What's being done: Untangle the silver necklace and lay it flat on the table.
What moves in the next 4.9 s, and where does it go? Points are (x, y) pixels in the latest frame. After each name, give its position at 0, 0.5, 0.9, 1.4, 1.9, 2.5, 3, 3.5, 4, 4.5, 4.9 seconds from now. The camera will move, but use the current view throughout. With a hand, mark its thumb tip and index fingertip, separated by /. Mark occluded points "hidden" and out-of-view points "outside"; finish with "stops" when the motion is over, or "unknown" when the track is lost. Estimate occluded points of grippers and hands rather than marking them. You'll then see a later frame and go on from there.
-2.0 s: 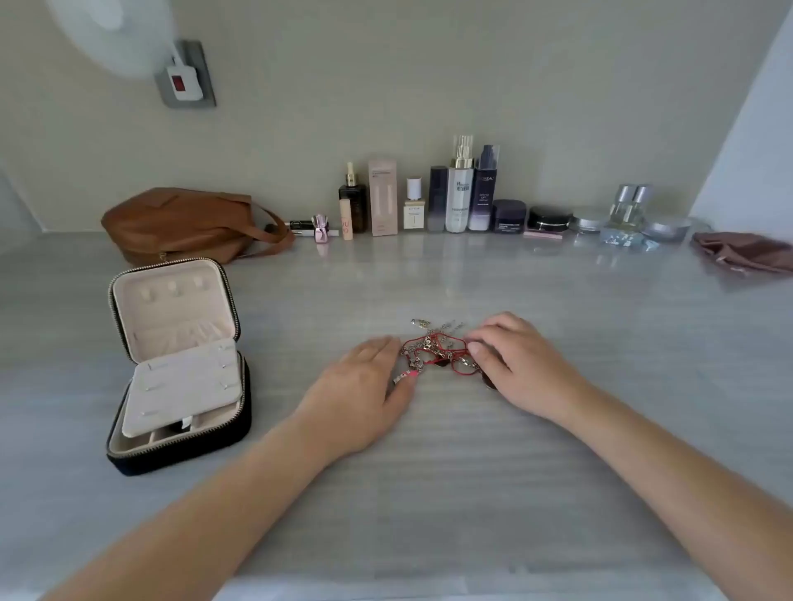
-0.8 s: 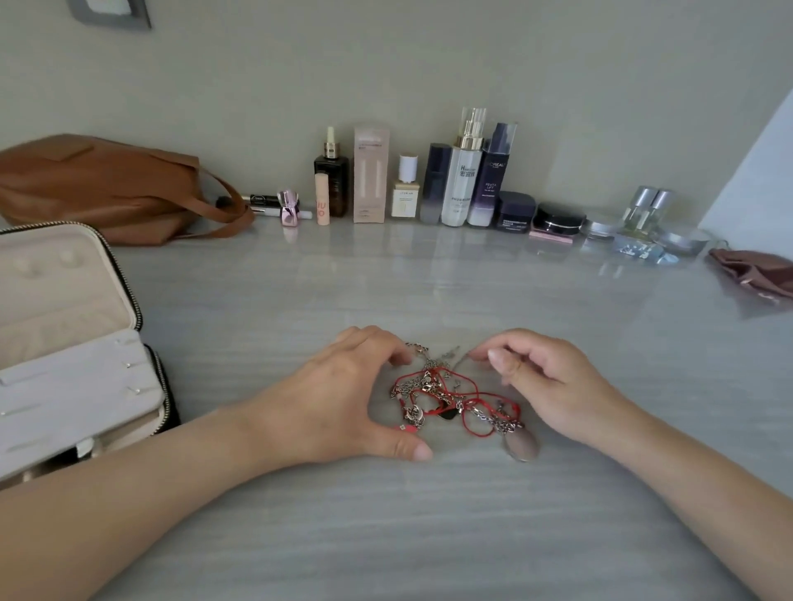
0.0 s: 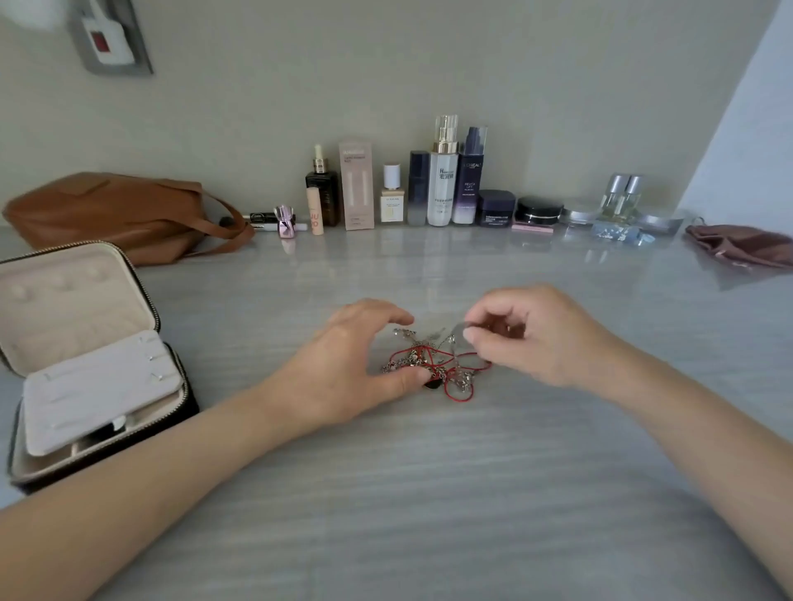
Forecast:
silver necklace with round pendant: (461, 359) (437, 255) (440, 270) (439, 255) (456, 280) (496, 211) (470, 252) (402, 215) (397, 175) (404, 227) (412, 298)
left hand: (435, 378)/(426, 320) (393, 272)/(403, 292) (405, 281)/(414, 286) (390, 247)/(392, 284) (438, 345)/(435, 344) (413, 262)/(424, 302) (406, 295)/(413, 303) (378, 254)/(387, 267) (372, 246)/(377, 259) (331, 247)/(340, 256) (334, 293)/(335, 306)
right hand: (460, 332)/(470, 347) (492, 233)/(489, 240) (517, 222)/(517, 233) (506, 224)/(506, 240) (540, 172)/(550, 194) (632, 145)/(632, 154) (520, 163)/(515, 175) (402, 94)/(397, 116) outside/(400, 6) (515, 122)/(503, 134) (511, 271)/(507, 279)

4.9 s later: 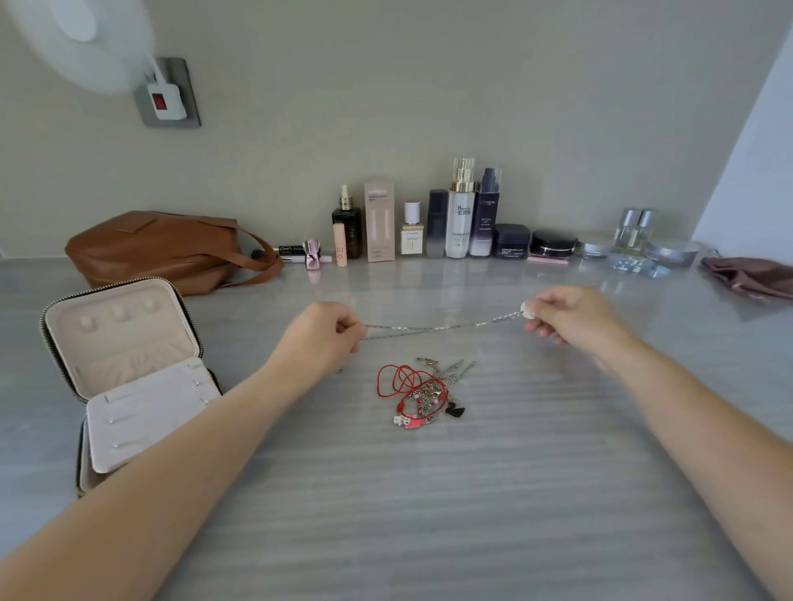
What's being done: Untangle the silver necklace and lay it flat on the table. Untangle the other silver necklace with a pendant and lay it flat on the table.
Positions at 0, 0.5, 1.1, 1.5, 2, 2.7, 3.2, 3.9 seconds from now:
silver necklace with round pendant: (434, 328) (443, 336) stops
silver necklace with pink pendant: (418, 408) (418, 408) (418, 408) (418, 408) (418, 408) (418, 408) (399, 407) (445, 344)
red cord necklace: (408, 388) (408, 388) (408, 388) (408, 388) (408, 388) (402, 385) (389, 370) (411, 394)
left hand: (361, 324)/(362, 336) (363, 323)/(362, 330) (377, 348)/(370, 350) (370, 333)/(368, 334) (353, 324)/(352, 327) (387, 356)/(388, 358) (400, 365)/(423, 367) (439, 341)/(451, 349)
right hand: (528, 304)/(525, 311) (531, 322)/(527, 322) (537, 321)/(532, 322) (539, 321)/(533, 322) (539, 317)/(535, 322) (450, 412)/(445, 399) (401, 408)/(408, 417) (450, 304)/(447, 307)

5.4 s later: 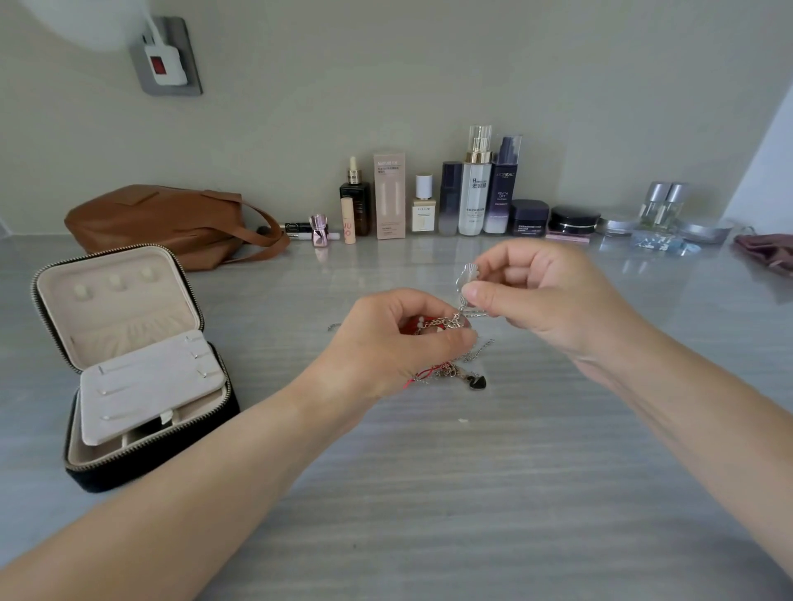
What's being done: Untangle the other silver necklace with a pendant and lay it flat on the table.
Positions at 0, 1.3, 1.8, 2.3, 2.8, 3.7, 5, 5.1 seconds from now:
silver necklace with pink pendant: (451, 320) (455, 310) (453, 314) (443, 313) (471, 316) (432, 297) (472, 286) (472, 290)
red cord necklace: (421, 366) (420, 372) (419, 378) (378, 380) stops
left hand: (481, 340)/(470, 332) (487, 331)/(477, 319) (448, 308)/(470, 310) (442, 299)/(451, 302) (442, 324)/(447, 318) (445, 282)/(456, 293) (489, 314)/(479, 306) (482, 329)/(487, 341)
right hand: (455, 292)/(464, 282) (465, 272)/(482, 290) (463, 286)/(465, 290) (465, 304)/(467, 304) (473, 279)/(477, 280) (490, 257)/(488, 258) (514, 227)/(510, 220) (538, 223)/(516, 215)

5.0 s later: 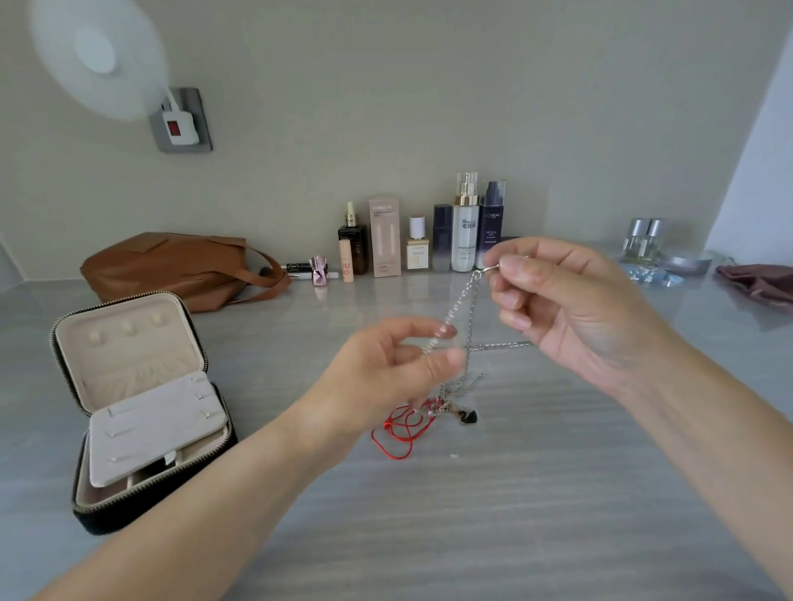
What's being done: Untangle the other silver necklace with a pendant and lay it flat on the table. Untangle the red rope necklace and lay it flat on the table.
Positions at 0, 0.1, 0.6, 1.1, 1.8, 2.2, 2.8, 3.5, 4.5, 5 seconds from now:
silver necklace with pink pendant: (458, 325) (458, 328) (463, 298) (489, 295) (503, 320) (474, 284) (449, 350) (441, 364) (431, 371) (431, 371)
red cord necklace: (401, 430) (401, 430) (401, 430) (401, 430) (401, 430) (401, 430) (401, 430) (401, 430) (377, 411) (370, 397)
gold necklace with black pendant: (456, 413) (456, 413) (456, 413) (456, 413) (456, 413) (456, 413) (456, 413) (456, 413) (413, 445) (431, 446)
left hand: (470, 353)/(463, 344) (467, 366)/(471, 378) (427, 319)/(446, 364) (430, 369)/(426, 391) (408, 324)/(434, 343) (363, 272)/(392, 290) (353, 345)/(344, 371) (334, 358)/(310, 364) (397, 368)/(394, 373) (378, 327)/(372, 334)
right hand: (487, 275)/(482, 270) (505, 273)/(486, 266) (562, 227)/(548, 213) (608, 190)/(619, 179) (606, 208)/(617, 187) (601, 214)/(602, 208) (556, 316)/(557, 311) (565, 356)/(567, 352) (421, 429)/(428, 426) (445, 432)/(458, 434)

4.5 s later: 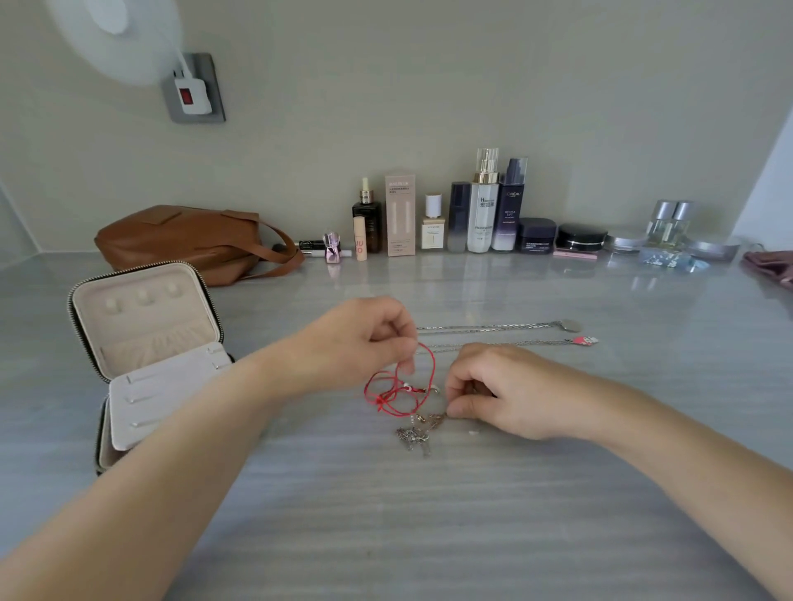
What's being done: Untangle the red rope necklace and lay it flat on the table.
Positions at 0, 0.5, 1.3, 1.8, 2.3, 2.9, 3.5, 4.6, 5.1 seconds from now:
red cord necklace: (400, 384) (394, 370) (400, 363) (412, 410) (432, 392) (414, 359) (420, 361) (407, 376) (389, 323)
thin silver necklace: (413, 435) (413, 435) (432, 407) (449, 390) (490, 443) stops
gold necklace with black pendant: (436, 419) (455, 420) (472, 412) stops
left hand: (417, 344)/(414, 348) (398, 301)/(392, 308) (388, 297)/(387, 302) (453, 390)/(432, 382) (430, 381)/(424, 378) (416, 320)/(413, 334) (423, 315)/(426, 329) (450, 319)/(450, 328) (320, 209)/(324, 219)
right hand: (439, 406)/(445, 403) (464, 409)/(478, 411) (421, 357)/(420, 374) (432, 344)/(433, 369) (470, 428)/(478, 445) (439, 323)/(451, 345) (431, 354)/(435, 342) (436, 337)/(433, 343) (458, 335)/(445, 345)

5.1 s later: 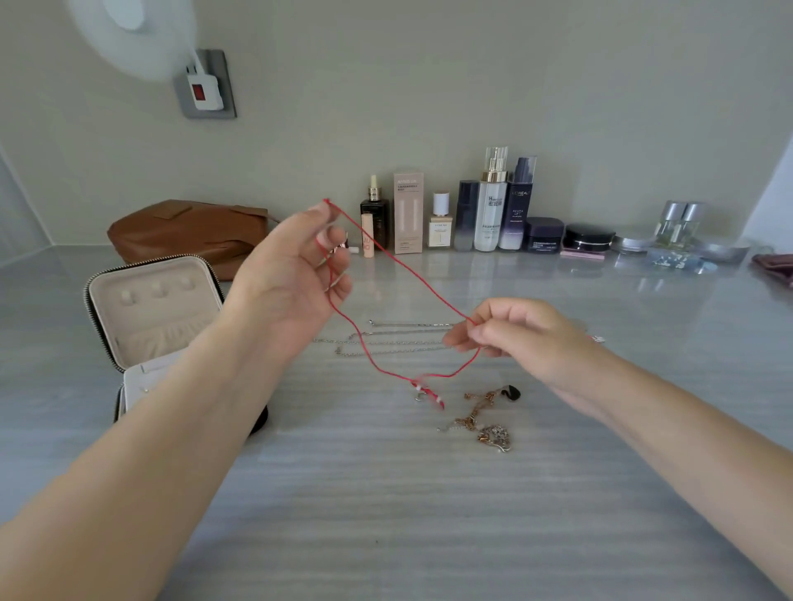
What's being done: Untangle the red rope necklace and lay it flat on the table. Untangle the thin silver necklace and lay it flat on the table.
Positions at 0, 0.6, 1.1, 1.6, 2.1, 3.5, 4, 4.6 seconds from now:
red cord necklace: (403, 316) (406, 283) (457, 312) (478, 354) (509, 367) stops
thin silver necklace: (494, 437) (494, 437) (494, 437) (494, 437) (494, 437) (492, 366) (480, 354) (476, 349)
left hand: (332, 205)/(336, 214) (272, 213)/(273, 221) (345, 263)/(343, 267) (351, 363)/(344, 370) (380, 345)/(371, 335) (489, 390)/(487, 373) (488, 356)/(482, 365) (504, 367)/(481, 354)
right hand: (466, 332)/(453, 341) (497, 332)/(493, 332) (564, 356)/(570, 364) (599, 356)/(596, 357) (551, 364)/(557, 353) (495, 370)/(493, 366) (491, 353)/(497, 353) (482, 342)/(487, 334)

